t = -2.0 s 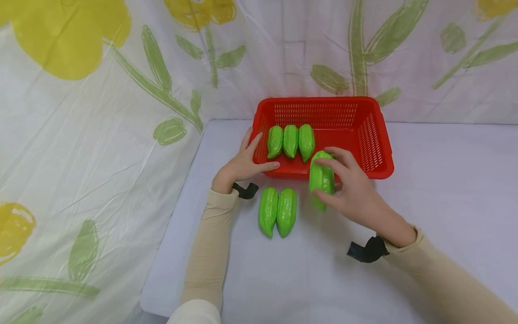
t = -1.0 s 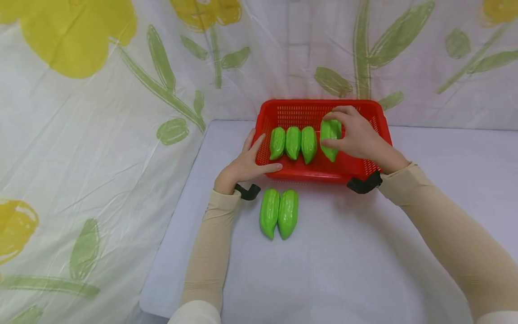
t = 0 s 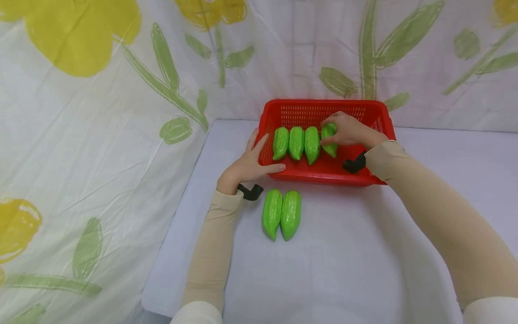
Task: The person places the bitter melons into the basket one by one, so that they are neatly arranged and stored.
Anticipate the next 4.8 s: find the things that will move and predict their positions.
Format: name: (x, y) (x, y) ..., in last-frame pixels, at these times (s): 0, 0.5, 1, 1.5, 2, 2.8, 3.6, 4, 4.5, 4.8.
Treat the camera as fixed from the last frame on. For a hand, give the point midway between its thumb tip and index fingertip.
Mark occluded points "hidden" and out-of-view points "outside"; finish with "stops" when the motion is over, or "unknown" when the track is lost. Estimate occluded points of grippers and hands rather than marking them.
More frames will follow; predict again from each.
right hand: (318, 135) (318, 141) (317, 140) (317, 140) (317, 129) (315, 128) (312, 153) (307, 166) (299, 186) (295, 195)

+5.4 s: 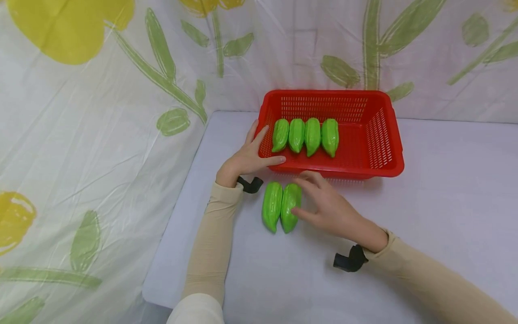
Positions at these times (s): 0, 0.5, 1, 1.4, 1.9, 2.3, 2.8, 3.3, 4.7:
green bitter melon: (291, 207) (291, 207) (290, 207) (290, 207) (291, 207) (294, 208) (296, 210) (304, 204) (341, 153)
right hand: (288, 197) (283, 200) (280, 199) (280, 200) (281, 200) (283, 201) (285, 205) (292, 201) (332, 144)

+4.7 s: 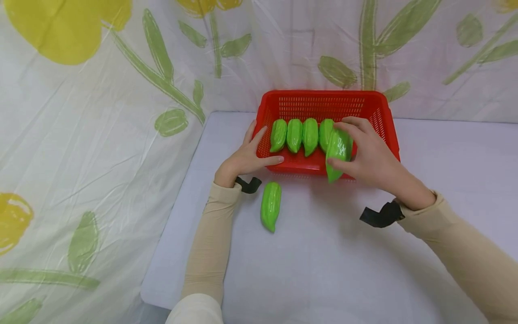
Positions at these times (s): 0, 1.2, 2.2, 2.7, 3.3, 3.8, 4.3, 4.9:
green bitter melon: (338, 153) (350, 126) (347, 135) stops
right hand: (329, 144) (340, 116) (335, 129) (333, 132) (332, 132) (332, 130) (332, 130) (333, 119)

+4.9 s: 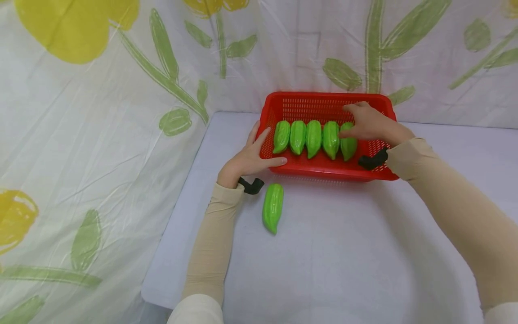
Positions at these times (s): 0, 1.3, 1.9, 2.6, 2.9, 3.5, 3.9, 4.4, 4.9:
green bitter melon: (273, 208) (273, 208) (273, 208) (273, 208) (271, 209) (276, 208) (287, 211) (299, 209) (319, 194)
right hand: (337, 121) (293, 167) (276, 198) (262, 201) (259, 201) (265, 203) (276, 208) (287, 210) (308, 191)

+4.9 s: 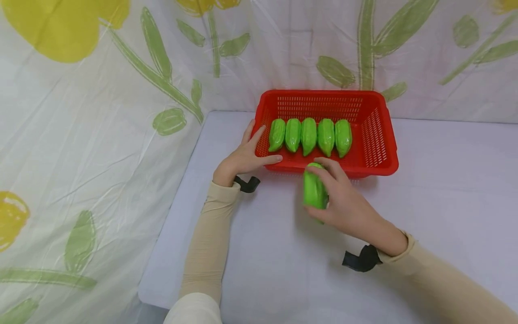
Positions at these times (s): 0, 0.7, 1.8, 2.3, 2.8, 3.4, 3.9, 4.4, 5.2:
green bitter melon: (315, 191) (350, 154) (360, 129) (361, 132) stops
right hand: (304, 189) (338, 146) (349, 120) (348, 124) (347, 130) (347, 133) (346, 131) (344, 119) unknown

